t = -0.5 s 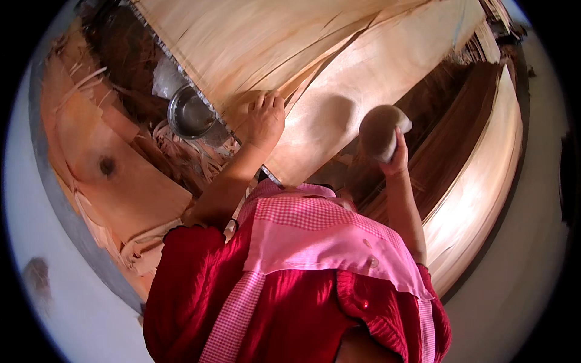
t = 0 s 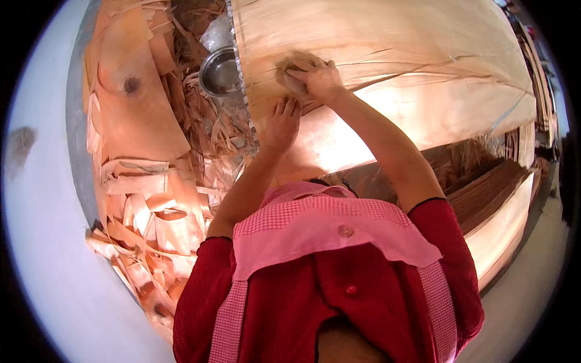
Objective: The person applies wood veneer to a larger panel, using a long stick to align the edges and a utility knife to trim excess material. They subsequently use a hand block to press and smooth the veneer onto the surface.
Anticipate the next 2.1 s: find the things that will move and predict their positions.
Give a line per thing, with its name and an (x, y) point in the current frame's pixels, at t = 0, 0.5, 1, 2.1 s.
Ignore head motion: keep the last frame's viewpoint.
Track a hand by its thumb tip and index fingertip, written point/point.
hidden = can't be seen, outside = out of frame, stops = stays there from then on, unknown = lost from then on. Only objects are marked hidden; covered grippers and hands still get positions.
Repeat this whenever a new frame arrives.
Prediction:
rounded gray-brown hand block: (298, 74) (321, 78) (372, 66) (401, 64)
left hand: (294, 114)/(297, 102) (293, 125)/(294, 111) (291, 130)/(293, 113) (336, 99)/(333, 84)
right hand: (302, 82)/(289, 68) (319, 85)/(308, 74) (380, 73)/(376, 57) (404, 74)/(403, 55)

